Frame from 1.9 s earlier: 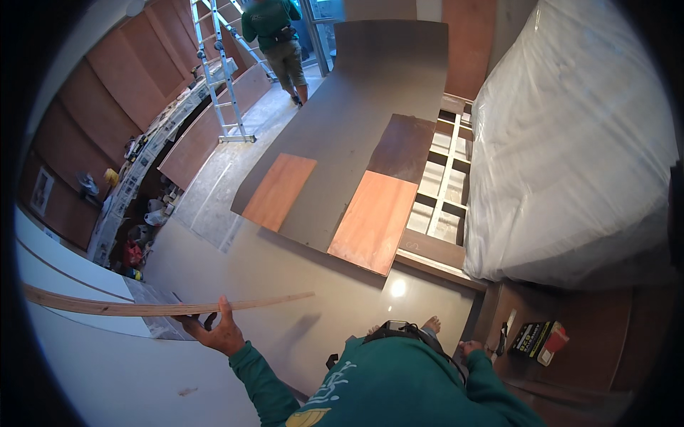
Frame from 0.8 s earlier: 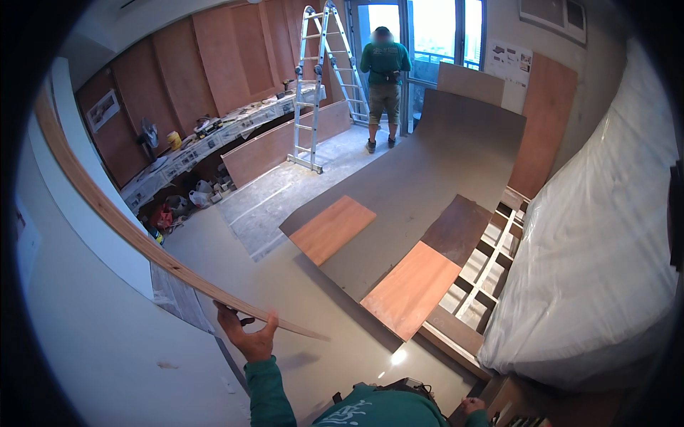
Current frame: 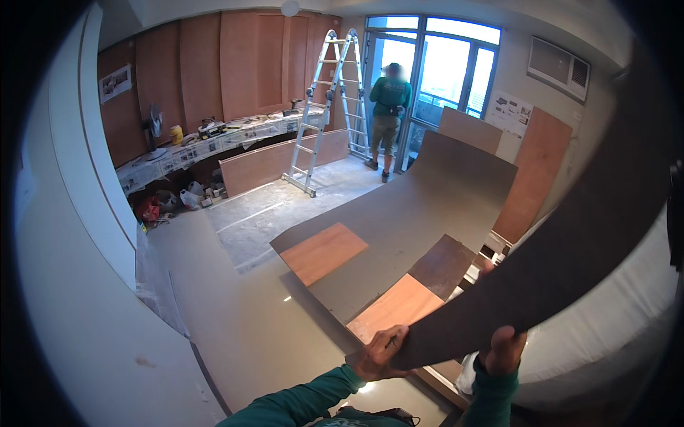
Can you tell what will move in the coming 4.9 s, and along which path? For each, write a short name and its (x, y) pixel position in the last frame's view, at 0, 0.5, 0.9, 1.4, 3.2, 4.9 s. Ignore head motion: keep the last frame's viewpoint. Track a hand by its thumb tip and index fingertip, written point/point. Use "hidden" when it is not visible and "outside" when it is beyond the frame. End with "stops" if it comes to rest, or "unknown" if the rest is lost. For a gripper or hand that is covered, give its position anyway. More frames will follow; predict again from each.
long plywood plank with dark laminate face: (540, 272) (527, 357) hidden hidden hidden hidden
left hand: (413, 369)/(406, 327) outside/(434, 395) outside (292, 375)/(287, 372) outside outside
right hand: (521, 328)/(516, 272) outside/(566, 374) unknown

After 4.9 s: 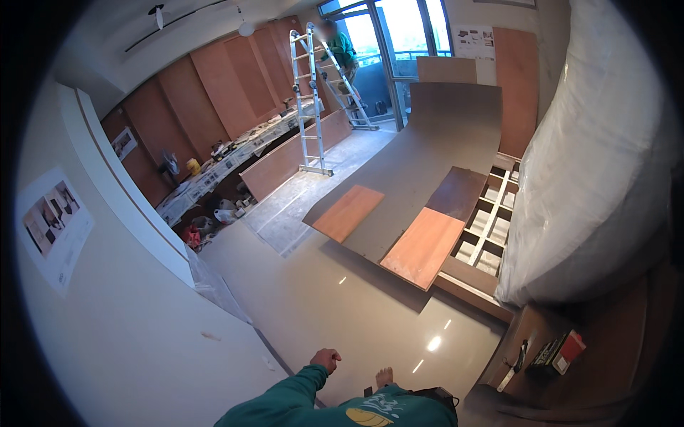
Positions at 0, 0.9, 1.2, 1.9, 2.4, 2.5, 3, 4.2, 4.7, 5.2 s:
left hand: (333, 360)/(336, 359) (335, 359)/(338, 358) (332, 357)/(336, 357) (333, 363)/(337, 359) (338, 359)/(345, 355) (335, 360)/(342, 356) (343, 364)/(346, 361) (542, 77)/(541, 76) (413, 227)/(421, 225) (321, 379)/(322, 378)

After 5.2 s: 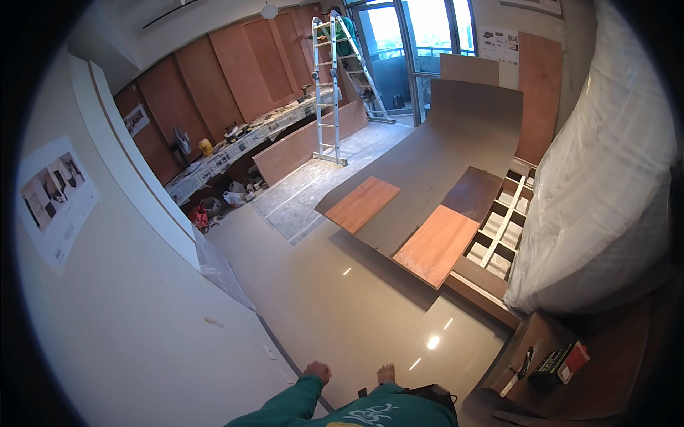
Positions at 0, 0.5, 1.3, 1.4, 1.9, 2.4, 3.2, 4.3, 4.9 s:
black and yellow utility knife: (526, 361) (526, 361) (526, 361) (526, 361) (525, 358) (503, 369) (451, 364) (455, 308) (464, 323)
left hand: (328, 375)/(329, 374) (338, 382)/(333, 384) (316, 416)/(308, 411) (311, 426)/(304, 423) outside (329, 412)/(324, 412) (291, 372)/(292, 375) (304, 335)/(302, 339) (324, 284)/(323, 288)

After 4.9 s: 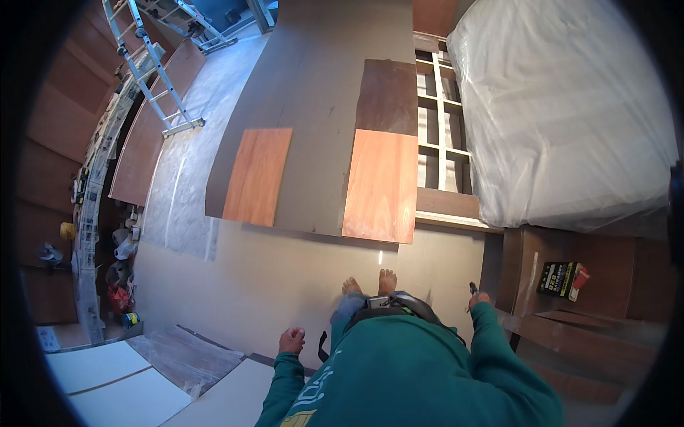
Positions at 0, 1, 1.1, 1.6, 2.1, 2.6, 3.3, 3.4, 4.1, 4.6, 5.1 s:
black and yellow utility knife: (473, 290) (518, 262) (528, 254) (525, 175) (519, 126) (508, 103) (504, 111) (506, 109) (491, 103) hidden hidden
left hand: (302, 331)/(302, 333) (324, 299)/(323, 300) (345, 301)/(341, 300) (362, 335)/(361, 327) (370, 293)/(361, 293) (382, 319)/(376, 322) (383, 318)/(378, 322) (375, 311)/(370, 314) (373, 297)/(367, 293) (390, 258)/(385, 254) (388, 243)/(386, 239)
right hand: (473, 297)/(475, 301) (519, 269)/(520, 267) (528, 261)/(527, 259) (531, 185)/(529, 183) (521, 135)/(521, 133) (510, 107)/(509, 113) (507, 118)/(507, 117) (507, 116)/(508, 117) (489, 110)/(491, 107) (474, 121)/(475, 121) (475, 136)/(477, 138)

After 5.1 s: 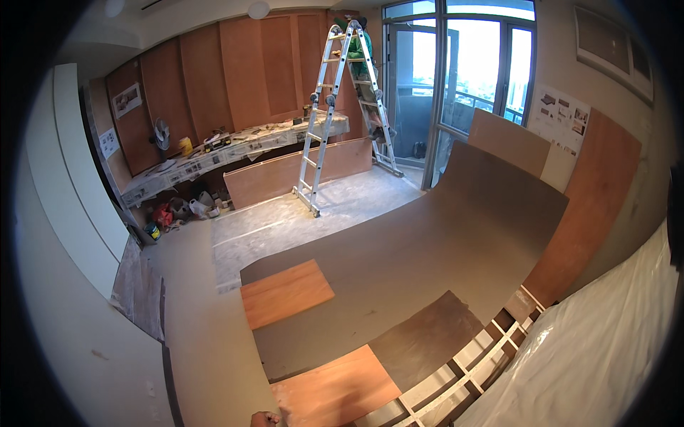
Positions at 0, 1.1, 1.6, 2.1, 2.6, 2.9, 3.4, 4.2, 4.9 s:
black and yellow utility knife: hidden (447, 419) (442, 401) (440, 397) (441, 404) (442, 411) (450, 416) (430, 411) (382, 360)
left hand: (272, 420)/(275, 417) outside outside (276, 426)/(272, 425) (304, 406)/(297, 399) (341, 392)/(327, 380) (365, 394)/(359, 372) (371, 381)/(353, 361) (375, 382)/(357, 360)
right hand: outside (445, 423)/outside (446, 407)/(434, 416) (445, 399)/(432, 413) (448, 406)/(437, 417) (441, 416)/(439, 419) (444, 418)/(444, 419) (427, 413)/(425, 414) (382, 362)/(386, 363)

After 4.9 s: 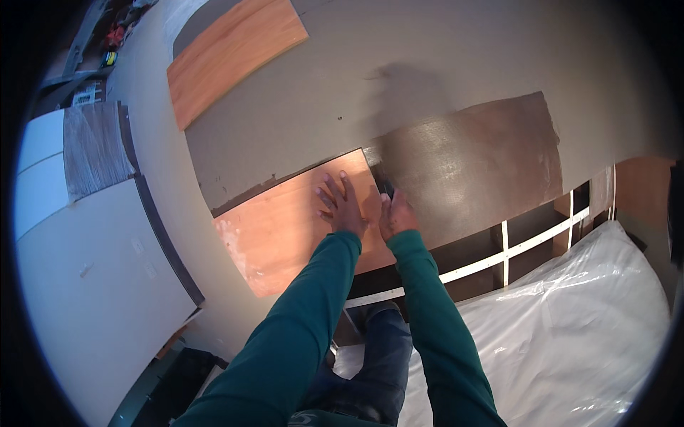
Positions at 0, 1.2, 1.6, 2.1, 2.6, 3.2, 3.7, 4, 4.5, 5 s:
black and yellow utility knife: (387, 189) (373, 172) (373, 171) (380, 163) (384, 172) (372, 166) (374, 169) (389, 207) (405, 256) (412, 272)
right hand: (386, 197)/(393, 194) (371, 181)/(382, 185) (370, 182)/(382, 186) (378, 172)/(385, 183) (382, 180)/(391, 190) (370, 174)/(382, 182) (372, 179)/(384, 187) (385, 215)/(398, 219) (403, 264)/(414, 267) (409, 282)/(420, 284)

